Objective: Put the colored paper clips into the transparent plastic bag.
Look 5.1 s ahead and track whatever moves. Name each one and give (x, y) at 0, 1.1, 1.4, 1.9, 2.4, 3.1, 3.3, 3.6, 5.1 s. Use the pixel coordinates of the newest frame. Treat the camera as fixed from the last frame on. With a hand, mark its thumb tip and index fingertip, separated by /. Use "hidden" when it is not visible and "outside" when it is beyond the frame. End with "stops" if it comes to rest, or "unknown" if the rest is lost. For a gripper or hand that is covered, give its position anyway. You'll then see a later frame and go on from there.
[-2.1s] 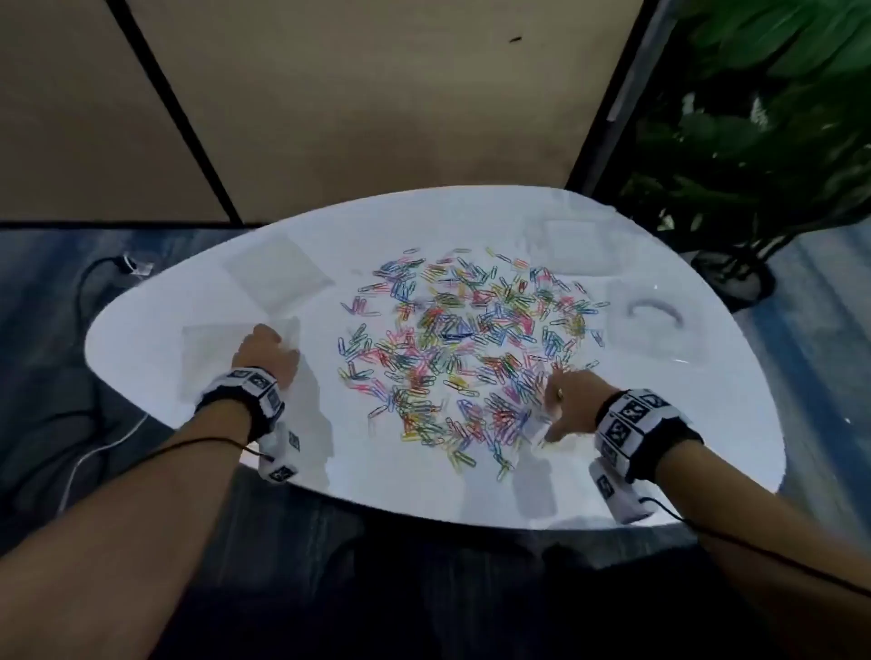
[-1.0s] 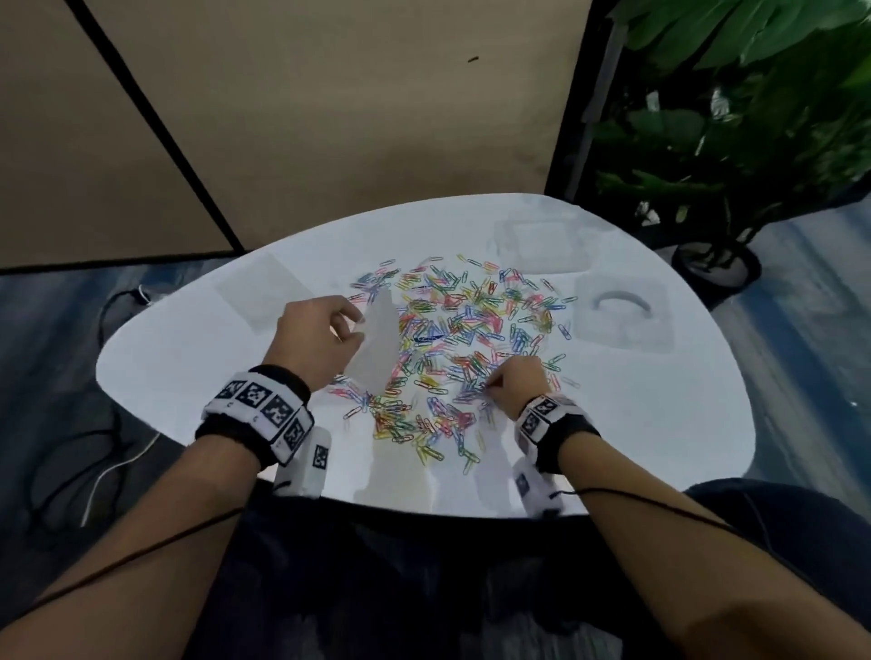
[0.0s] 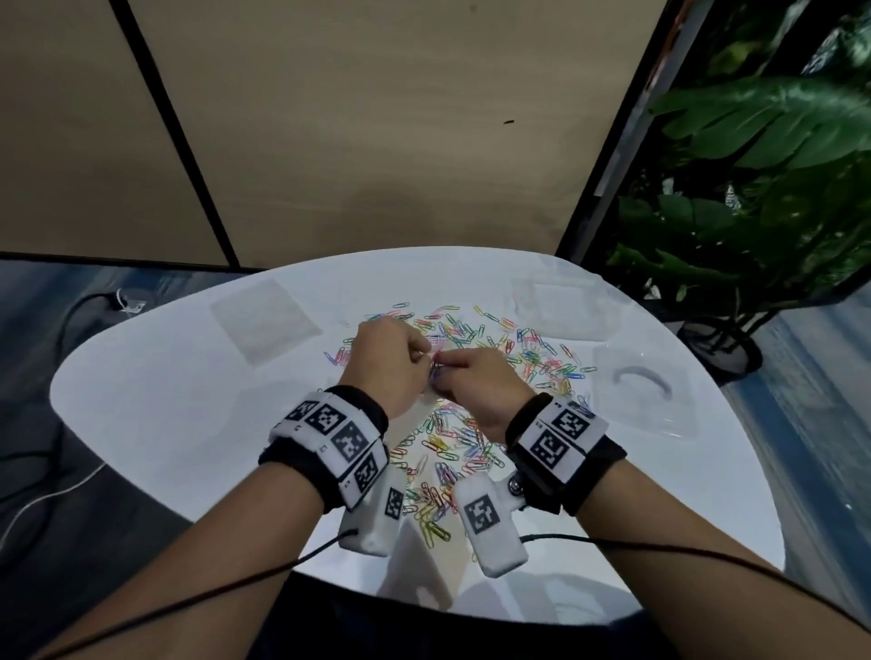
transparent plastic bag: (414, 414) (385, 390) (379, 382) (417, 406) (411, 404) (412, 375) (381, 380) (319, 402) (333, 413)
bunch of colored paper clips: hidden hidden (523, 434) (445, 339) (435, 355) hidden hidden hidden hidden
left hand: (428, 353)/(432, 346) (373, 341)/(377, 332) (373, 339)/(374, 331) (413, 354)/(415, 361) (416, 340)/(423, 344) (387, 324)/(395, 324) (367, 332)/(375, 333) (308, 351)/(316, 354) (317, 372)/(325, 375)
right hand: (435, 384)/(419, 375) (530, 455)/(510, 439) (528, 430)/(527, 437) (456, 342)/(449, 342) (435, 362)/(430, 356) (472, 408)/(474, 379) (481, 552)/(483, 468) (442, 515)/(436, 469) (375, 392)/(365, 390)

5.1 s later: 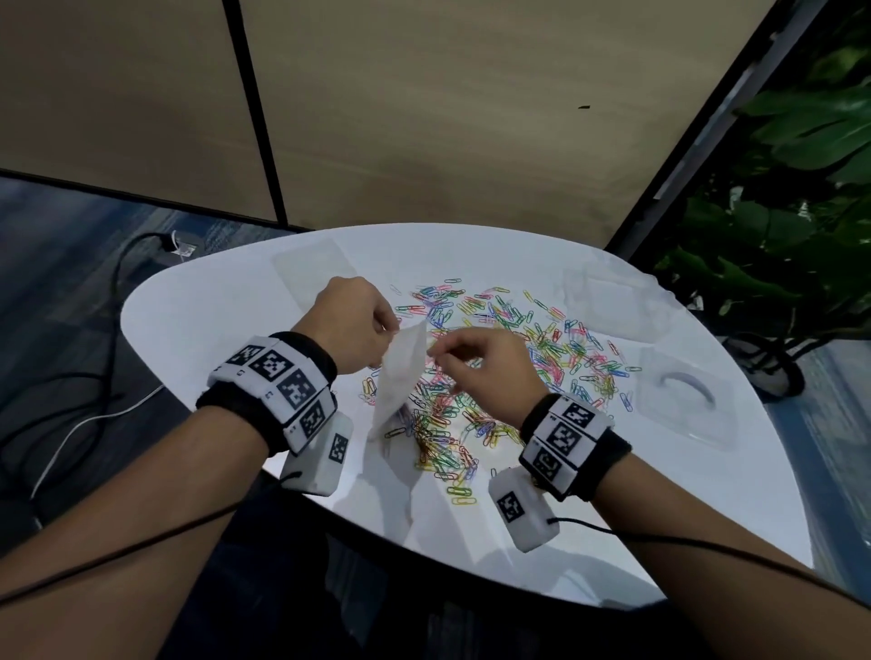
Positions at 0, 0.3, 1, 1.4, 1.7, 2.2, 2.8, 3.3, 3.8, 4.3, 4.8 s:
transparent plastic bag: (399, 373) (383, 367) (353, 370) (381, 372) (416, 372) (444, 374) (442, 372) (415, 352) (400, 360) (413, 369) (440, 382)
bunch of colored paper clips: hidden hidden (450, 420) (471, 313) (442, 297) (450, 324) hidden hidden hidden hidden hidden
bunch of colored paper clips: hidden hidden hidden hidden hidden hidden hidden hidden hidden (512, 343) (449, 331)
left hand: (387, 331)/(394, 335) (375, 325)/(376, 331) (343, 326)/(349, 333) (374, 324)/(382, 331) (406, 314)/(417, 315) (426, 316)/(439, 314) (432, 310)/(442, 310) (411, 301)/(416, 316) (400, 311)/(402, 322) (410, 318)/(415, 332) (431, 323)/(440, 336)
right hand: (441, 358)/(432, 354) (456, 503)/(450, 429) (461, 421)/(451, 418) (471, 326)/(469, 321) (441, 311)/(434, 308) (445, 330)/(450, 328) (452, 338)/(442, 317) (567, 498)/(589, 440) (526, 416)/(515, 414) (515, 347)/(512, 340) (450, 349)/(441, 336)

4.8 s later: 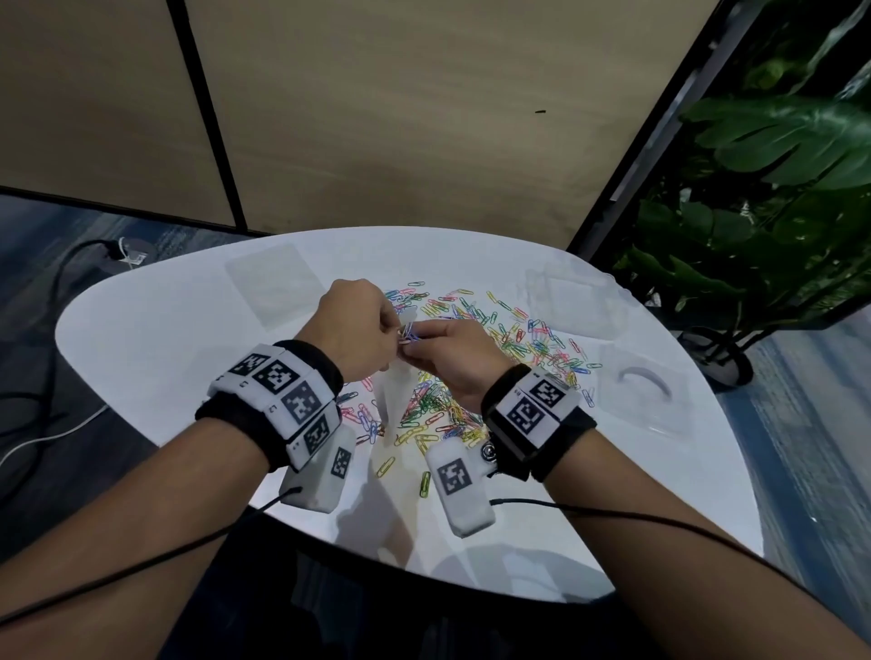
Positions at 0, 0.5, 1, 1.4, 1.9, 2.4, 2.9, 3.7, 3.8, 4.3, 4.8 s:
transparent plastic bag: (399, 388) (392, 395) (388, 375) (311, 375) (320, 384) (356, 397) (360, 404) (283, 376) (286, 377) (300, 381) (327, 405)
bunch of colored paper clips: (407, 335) (405, 354) hidden hidden hidden hidden hidden hidden hidden hidden hidden
bunch of colored paper clips: hidden hidden hidden hidden (463, 414) (376, 351) hidden hidden hidden hidden hidden
bunch of colored paper clips: hidden hidden hidden hidden hidden hidden hidden hidden hidden (429, 363) (351, 354)
left hand: (388, 328)/(398, 340) (382, 330)/(405, 345) (366, 317)/(377, 331) (309, 323)/(315, 334) (308, 333)/(322, 344) (359, 340)/(369, 349) (346, 339)/(367, 350) (279, 326)/(288, 336) (276, 332)/(289, 341) (296, 336)/(308, 346) (335, 349)/(346, 366)
right hand: (409, 354)/(400, 341) (413, 356)/(387, 357) (446, 348)/(432, 344) (453, 432)/(450, 396) (466, 412)/(464, 412) (384, 353)/(380, 350) (375, 362)/(364, 360) (387, 433)/(392, 408) (394, 424)/(391, 412) (432, 368)/(427, 362) (355, 359)/(347, 358)

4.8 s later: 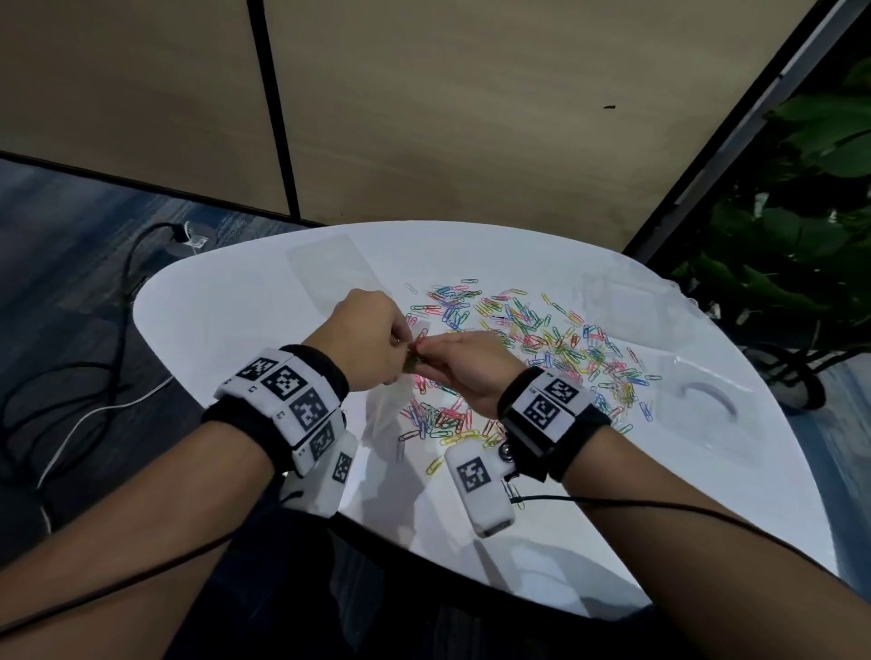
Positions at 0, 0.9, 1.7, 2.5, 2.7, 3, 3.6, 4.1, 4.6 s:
transparent plastic bag: (389, 399) (417, 391) (371, 378) (383, 378) (384, 390) (385, 402) (389, 408) (382, 383) (368, 379)
bunch of colored paper clips: hidden hidden hidden (468, 332) (417, 354) (409, 362) hidden hidden hidden
left hand: (400, 343)/(410, 362) (398, 346)/(415, 346) (366, 331)/(374, 341) (376, 339)/(388, 348) (393, 340)/(402, 351) (395, 346)/(409, 356) (395, 348)/(410, 352) (366, 336)/(379, 346) (351, 330)/(363, 340)
right hand: (417, 354)/(410, 354) (418, 368)/(429, 340) (488, 442)/(487, 383) (483, 319)/(473, 328) (422, 344)/(415, 346) (406, 371)/(396, 370) (425, 376)/(395, 381) (486, 511)/(503, 451) (423, 456)/(415, 398)

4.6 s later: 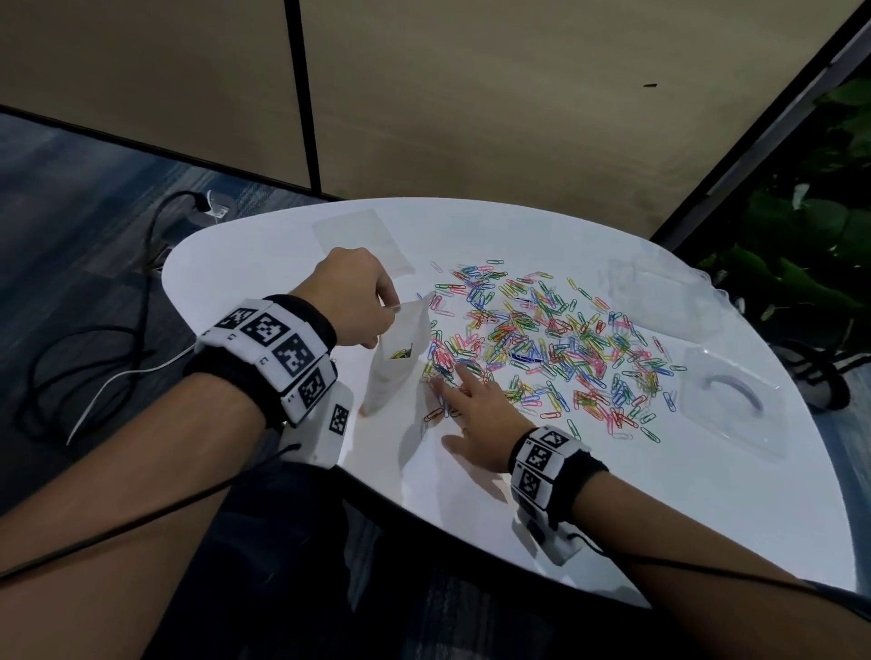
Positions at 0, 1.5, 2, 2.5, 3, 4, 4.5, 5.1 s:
transparent plastic bag: (399, 352) (415, 374) (410, 349) (412, 348) (419, 348) (429, 377) (428, 379) (418, 348)
bunch of colored paper clips: hidden hidden hidden hidden (531, 346) (455, 330) hidden hidden
left hand: (384, 302)/(395, 313) (416, 315)/(431, 322) (392, 299)/(405, 310) (402, 306)/(415, 313) (410, 309)/(423, 318) (430, 317)/(448, 325) (428, 317)/(445, 329) (409, 310)/(418, 319)
right hand: (444, 433)/(438, 376) (438, 345)/(421, 339) (444, 428)/(422, 393) (520, 419)/(498, 380) (536, 351)/(532, 340) (450, 335)/(434, 335) (453, 346)/(430, 348) (471, 488)/(448, 443)

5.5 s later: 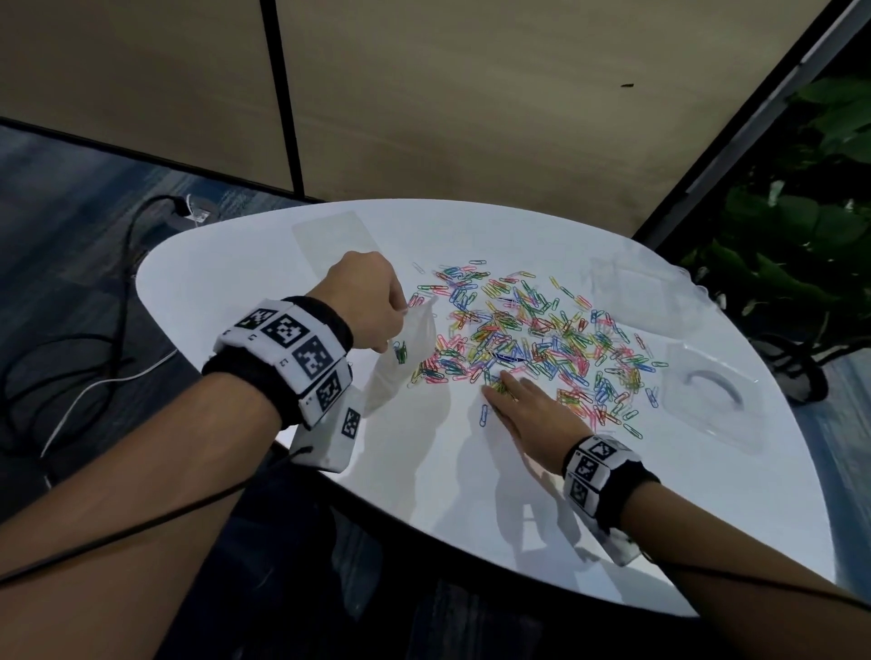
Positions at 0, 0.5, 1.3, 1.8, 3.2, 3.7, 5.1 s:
transparent plastic bag: (401, 351) (405, 352) (418, 379) (397, 356) (395, 345) (385, 369) (373, 346)
bunch of colored paper clips: hidden (533, 369) (439, 354) hidden hidden hidden hidden
bunch of colored paper clips: hidden hidden hidden hidden (462, 309) (404, 322) hidden
left hand: (392, 311)/(404, 320) (392, 312)/(409, 321) (418, 319)/(434, 329) (385, 304)/(391, 316) (377, 309)/(394, 320) (384, 314)/(403, 327) (353, 303)/(370, 316)
right hand: (507, 415)/(487, 386) (533, 374)/(534, 366) (441, 347)/(430, 340) (536, 440)/(545, 401) (473, 294)/(461, 301) (408, 339)/(393, 330) (479, 347)/(476, 342)

